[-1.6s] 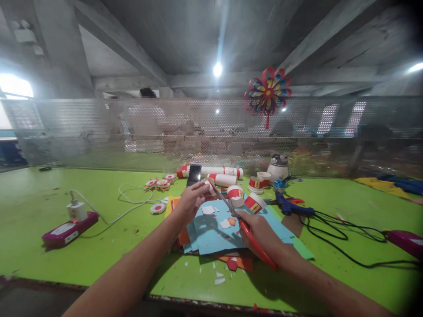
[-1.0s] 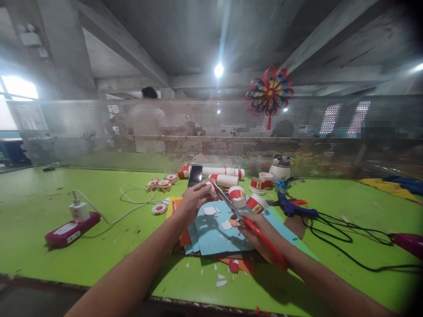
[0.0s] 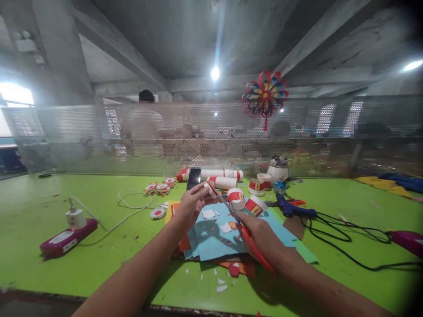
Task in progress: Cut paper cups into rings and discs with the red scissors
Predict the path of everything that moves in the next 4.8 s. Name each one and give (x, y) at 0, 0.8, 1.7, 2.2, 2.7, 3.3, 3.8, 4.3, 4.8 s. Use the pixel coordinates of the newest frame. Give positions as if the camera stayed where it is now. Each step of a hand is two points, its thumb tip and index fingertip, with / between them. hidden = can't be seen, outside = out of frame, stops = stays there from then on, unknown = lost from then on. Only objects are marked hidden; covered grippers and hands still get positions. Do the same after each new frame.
right hand: (239, 227)/(229, 220) (238, 226)/(230, 224) (240, 230)/(230, 225) (242, 231)/(230, 227) (240, 229)/(229, 217) (239, 226)/(229, 211) (242, 224)/(232, 208) (247, 225)/(236, 212) (248, 224)/(237, 212)

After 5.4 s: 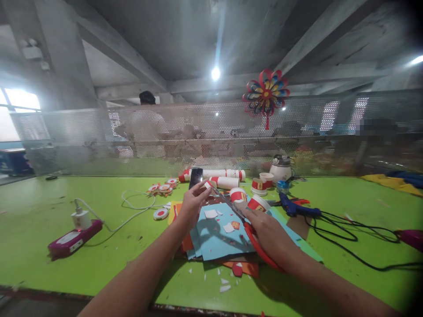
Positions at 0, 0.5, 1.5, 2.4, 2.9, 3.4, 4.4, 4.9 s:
right hand: (249, 222)/(238, 210) (247, 224)/(235, 211) (243, 228)/(232, 221) (246, 231)/(235, 227) (244, 231)/(232, 225) (245, 232)/(233, 225) (244, 229)/(232, 221) (246, 228)/(234, 221)

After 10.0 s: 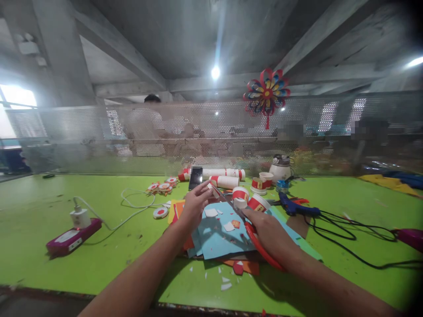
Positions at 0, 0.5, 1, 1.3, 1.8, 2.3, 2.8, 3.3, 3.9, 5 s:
left hand: (214, 189)/(212, 179) (215, 190)/(212, 179) (213, 188)/(214, 183) stops

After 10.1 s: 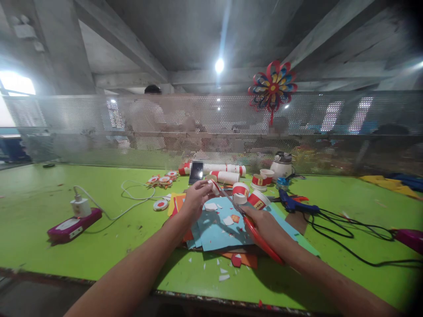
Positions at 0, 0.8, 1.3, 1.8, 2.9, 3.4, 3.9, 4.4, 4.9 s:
right hand: (245, 221)/(234, 212) (247, 224)/(236, 215) (244, 222)/(235, 220) (246, 224)/(236, 216) (244, 223)/(234, 217) (245, 223)/(235, 217) (244, 221)/(233, 212) (247, 222)/(234, 212) (245, 223)/(236, 220)

